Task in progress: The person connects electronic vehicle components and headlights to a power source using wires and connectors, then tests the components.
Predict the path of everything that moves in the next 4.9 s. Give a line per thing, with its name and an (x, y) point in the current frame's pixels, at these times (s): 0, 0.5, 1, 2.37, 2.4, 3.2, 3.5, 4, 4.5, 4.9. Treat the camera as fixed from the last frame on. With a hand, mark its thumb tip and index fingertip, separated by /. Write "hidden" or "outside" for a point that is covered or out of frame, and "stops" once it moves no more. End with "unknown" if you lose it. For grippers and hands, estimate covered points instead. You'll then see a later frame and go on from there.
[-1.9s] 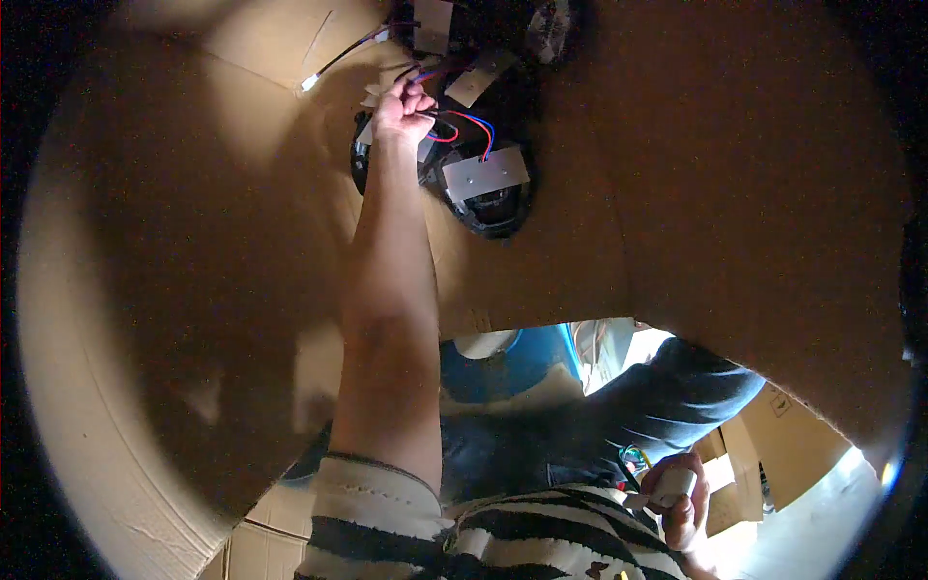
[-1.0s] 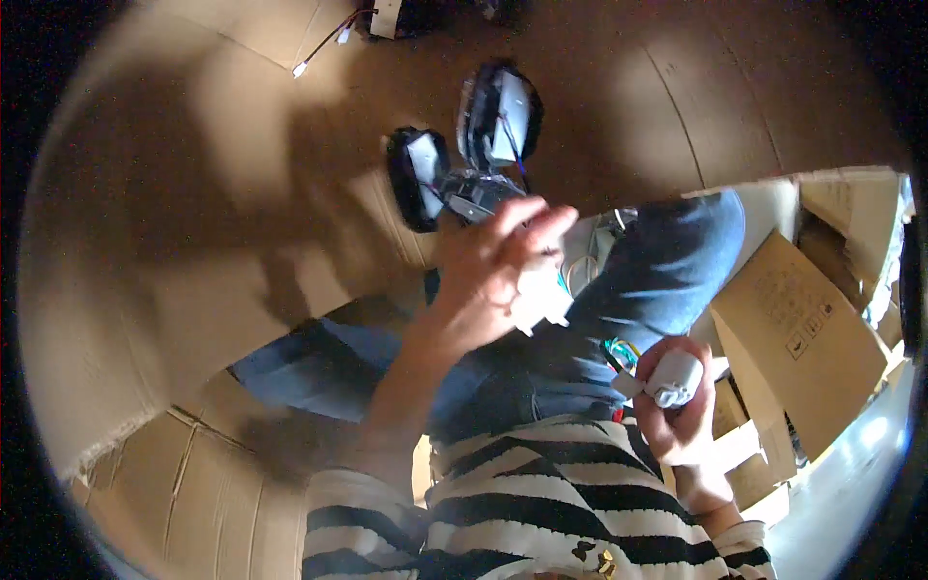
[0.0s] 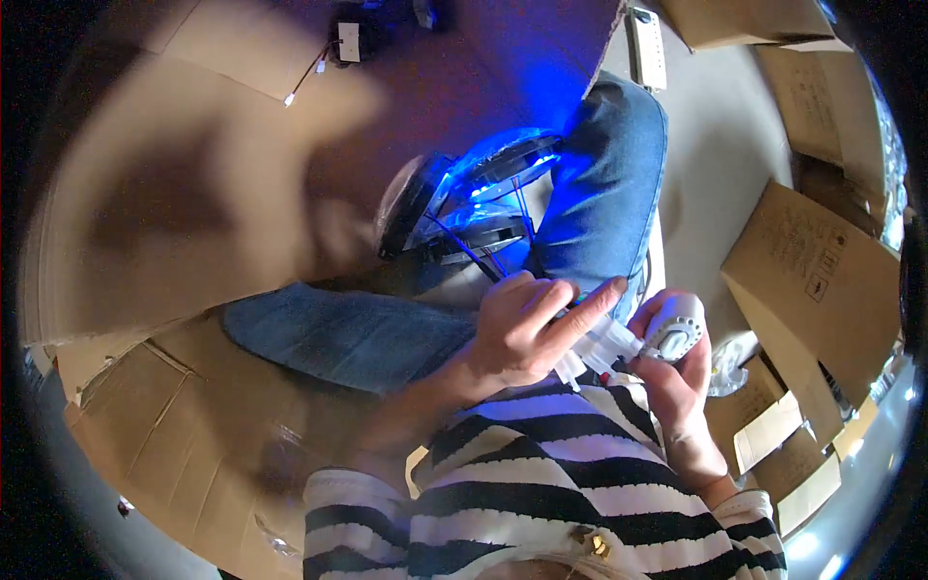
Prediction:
white handheld test switch: (674, 329) (663, 320) (641, 268) hidden hidden (539, 181) (569, 199) (648, 275) (634, 318) (636, 328)
bunch of black wired headlights: (467, 200) (457, 205) (413, 121) (371, 114) (370, 114) (317, 59) (362, 99) (453, 158) (480, 193) (473, 203)
left hand: (582, 323)/(616, 283) (579, 331)/(607, 280) (327, 100)/(366, 76) (301, 86)/(301, 85) (300, 85)/(299, 84) (326, 66)/(333, 58) (386, 146)/(395, 118) (508, 277)/(527, 232) (520, 324)/(538, 288) (530, 349)/(551, 321)
right hand: (645, 362)/(654, 303) (682, 323)/(655, 295) (668, 259)/(634, 258) (548, 148)/(554, 173) (547, 148)/(553, 173) (526, 183)/(530, 188) (539, 244)/(539, 182) (609, 327)/(609, 251) (599, 356)/(608, 298) (628, 356)/(617, 310)

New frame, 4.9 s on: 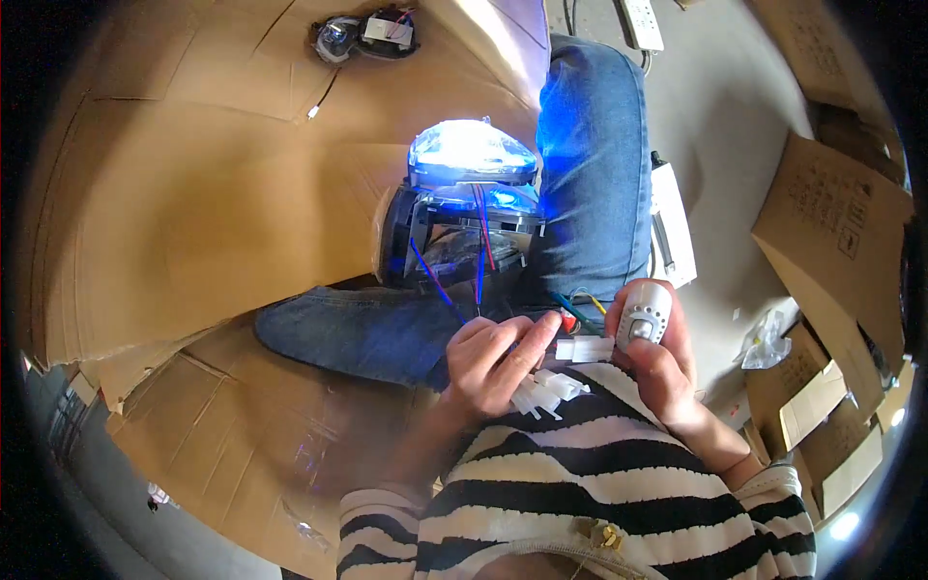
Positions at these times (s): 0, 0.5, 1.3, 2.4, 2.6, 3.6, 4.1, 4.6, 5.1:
white handheld test switch: (644, 315) (667, 284) (672, 251) (641, 328) (666, 288) (629, 215) (698, 219) (710, 253) (714, 243)
bunch of black wired headlights: (464, 203) (451, 232) outside hidden hidden hidden hidden hidden hidden
black shield-shaped headlight: (387, 32) (387, 32) (387, 32) (387, 32) (387, 32) (388, 101) (488, 140) (482, 172) (472, 184)
left hand: (540, 343)/(553, 314) (571, 343)/(573, 300) unknown
right hand: (635, 346)/(624, 296) (670, 280)/(655, 255) (682, 261)/(659, 225) (630, 349)/(625, 312) (652, 307)/(649, 272) (611, 253)/(607, 197) (665, 266)/(665, 210) (681, 288)/(687, 232) (712, 261)/(697, 215)

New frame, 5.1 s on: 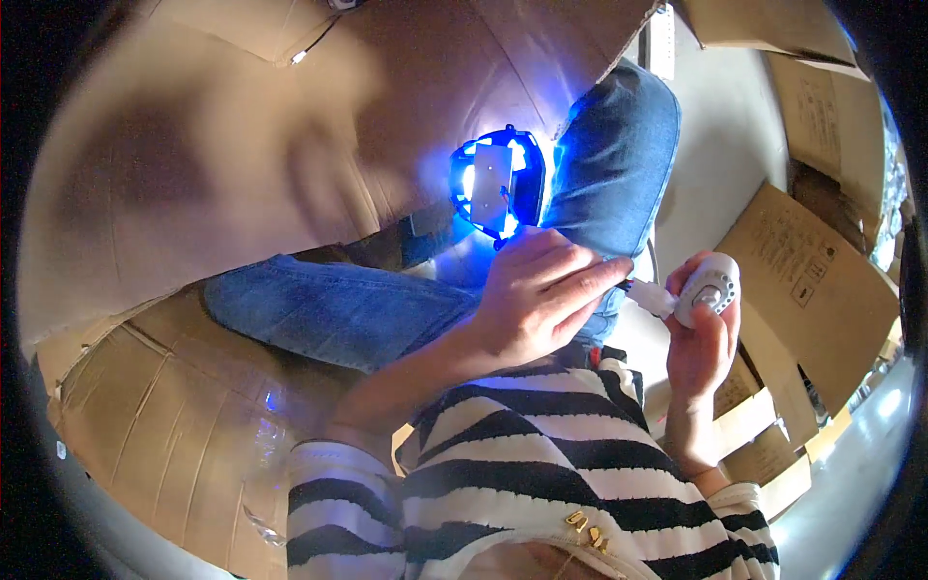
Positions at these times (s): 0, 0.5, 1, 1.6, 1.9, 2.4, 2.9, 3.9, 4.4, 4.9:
white handheld test switch: (708, 289) (678, 253) (532, 133) hidden hidden hidden hidden (607, 211) (683, 311) (708, 312)
black shield-shaped headlight: (497, 183) (422, 113) (354, 36) (372, 49) (368, 48) (366, 40) (360, 29) (422, 97) (535, 163) (512, 202)
black oval headlight: outside outside outside outside outside outside outside (404, 176) (453, 208) (467, 236)
left hand: (594, 291)/(624, 267) (377, 68)/(389, 55) (302, 53)/(309, 52) (282, 48)/(285, 51) (279, 46)/(280, 49) (284, 44)/(282, 46) (278, 28)/(280, 31) (466, 203)/(487, 150) (558, 286)/(596, 260) (619, 316)/(654, 297)
right hand: (706, 305)/(695, 259) (702, 254)/(670, 231) (514, 108)/(543, 153) (498, 114)/(528, 118) (504, 117)/(533, 118) (499, 120)/(526, 112) (488, 119)/(517, 103) (565, 258)/(578, 200) (639, 349)/(649, 283) (702, 336)/(701, 284)

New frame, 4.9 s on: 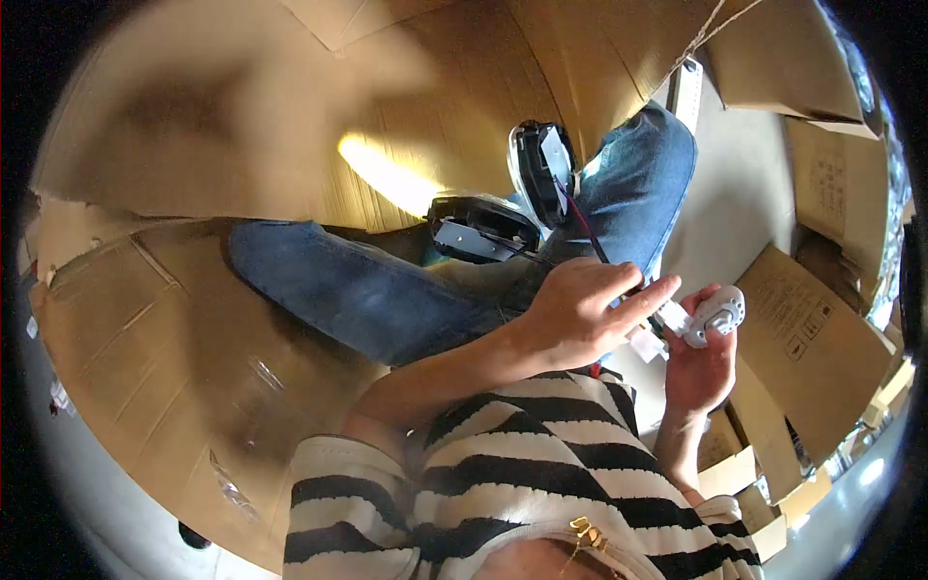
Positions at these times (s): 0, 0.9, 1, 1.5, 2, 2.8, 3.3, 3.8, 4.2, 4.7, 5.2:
white handheld test switch: (716, 315) (698, 368) (709, 371) (726, 352) (723, 354) (721, 347) (717, 359) (714, 357) (683, 370) (677, 363) (694, 348)
black shield-shaped headlight: (542, 173) (572, 180) (567, 180) (556, 172) (554, 172) (559, 173) (557, 171) (563, 171) (601, 173) (652, 201) (633, 190)
black oval headlight: (483, 231) (501, 264) (499, 265) (497, 261) (495, 259) (494, 256) (492, 258) (493, 259) (578, 276) (816, 358) (703, 316)
left hand: (631, 307)/(668, 282) (627, 386)/(638, 382) (641, 389)/(649, 385) (659, 371)/(661, 363) (661, 365)/(659, 358) (658, 368)/(657, 363) (652, 366)/(657, 359) (654, 368)/(654, 362) (625, 376)/(626, 370) (627, 361)/(629, 354) (643, 366)/(644, 360)
right hand: (711, 336)/(710, 290) (668, 403)/(669, 360) (679, 406)/(681, 358) (729, 361)/(716, 329) (725, 371)/(717, 326) (724, 356)/(716, 322) (717, 378)/(715, 327) (722, 366)/(708, 332) (668, 387)/(681, 350) (666, 382)/(684, 345) (686, 359)/(688, 333)

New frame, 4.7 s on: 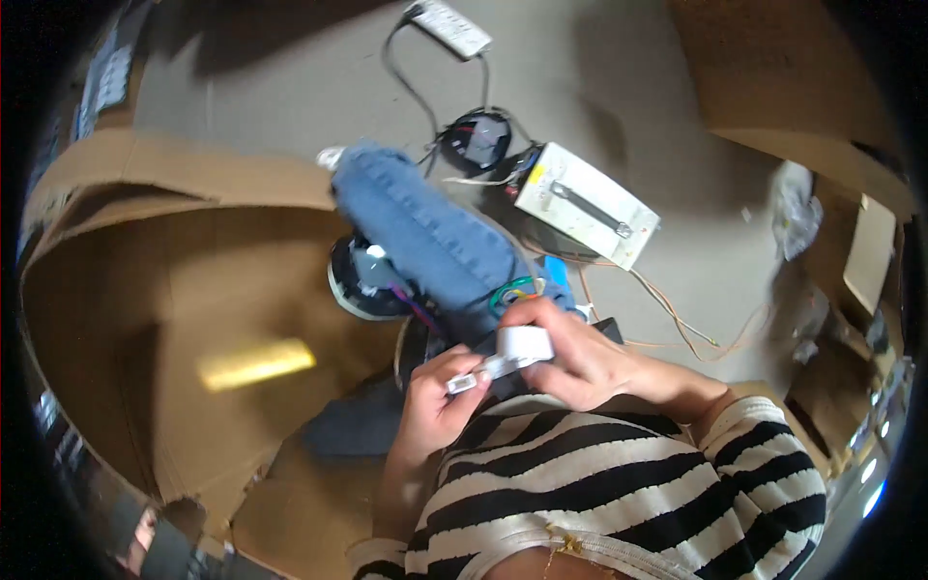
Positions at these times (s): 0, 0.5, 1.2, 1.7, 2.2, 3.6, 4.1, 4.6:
white handheld test switch: (525, 345) (536, 313) (532, 332) (542, 367) (546, 432) hidden hidden hidden
black shield-shaped headlight: (370, 277) (358, 286) (351, 298) (346, 320) (326, 390) outside hidden hidden
black oval headlight: (418, 352) (400, 364) (392, 375) (382, 397) (363, 443) outside hidden hidden
left hand: (489, 375)/(487, 367) (509, 366)/(507, 359) (500, 376)/(496, 368) (497, 427)/(487, 412) (504, 512)/(499, 495) unknown
right hand: (532, 368)/(511, 329) (528, 336)/(522, 302) (533, 356)/(515, 317) (533, 393)/(517, 354) (550, 459)/(491, 400) (487, 91)/(494, 104) (578, 175)/(583, 159) (580, 182)/(587, 176)

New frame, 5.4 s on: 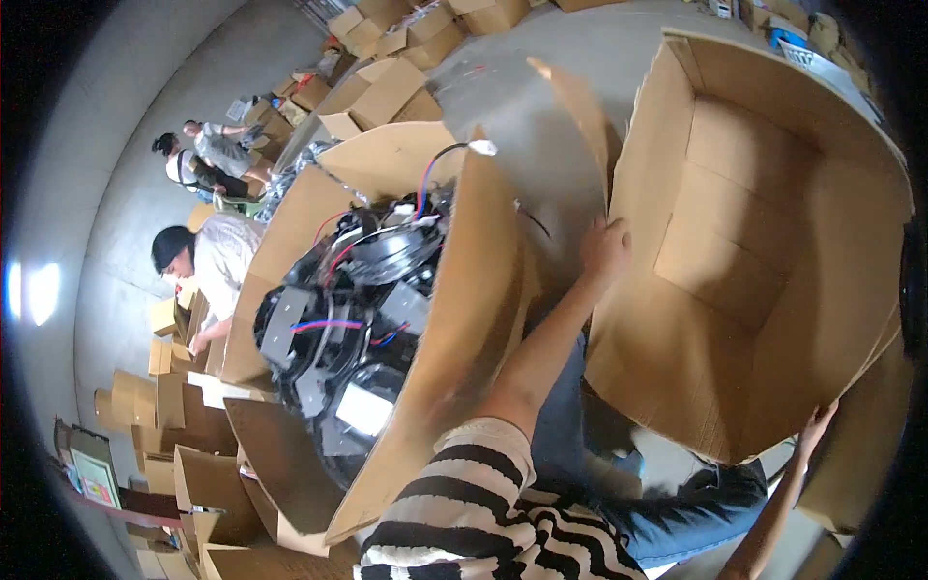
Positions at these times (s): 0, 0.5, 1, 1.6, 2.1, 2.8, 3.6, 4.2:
large open cardboard box: (747, 239) (720, 152) (777, 110) hidden hidden hidden hidden hidden
left hand: (625, 237)/(620, 231) (676, 123)/(682, 122) (724, 139)/(722, 139) (477, 113)/(476, 120) (416, 164)/(418, 168) (445, 141)/(446, 149) (487, 107)/(488, 113) (457, 81)/(465, 92)

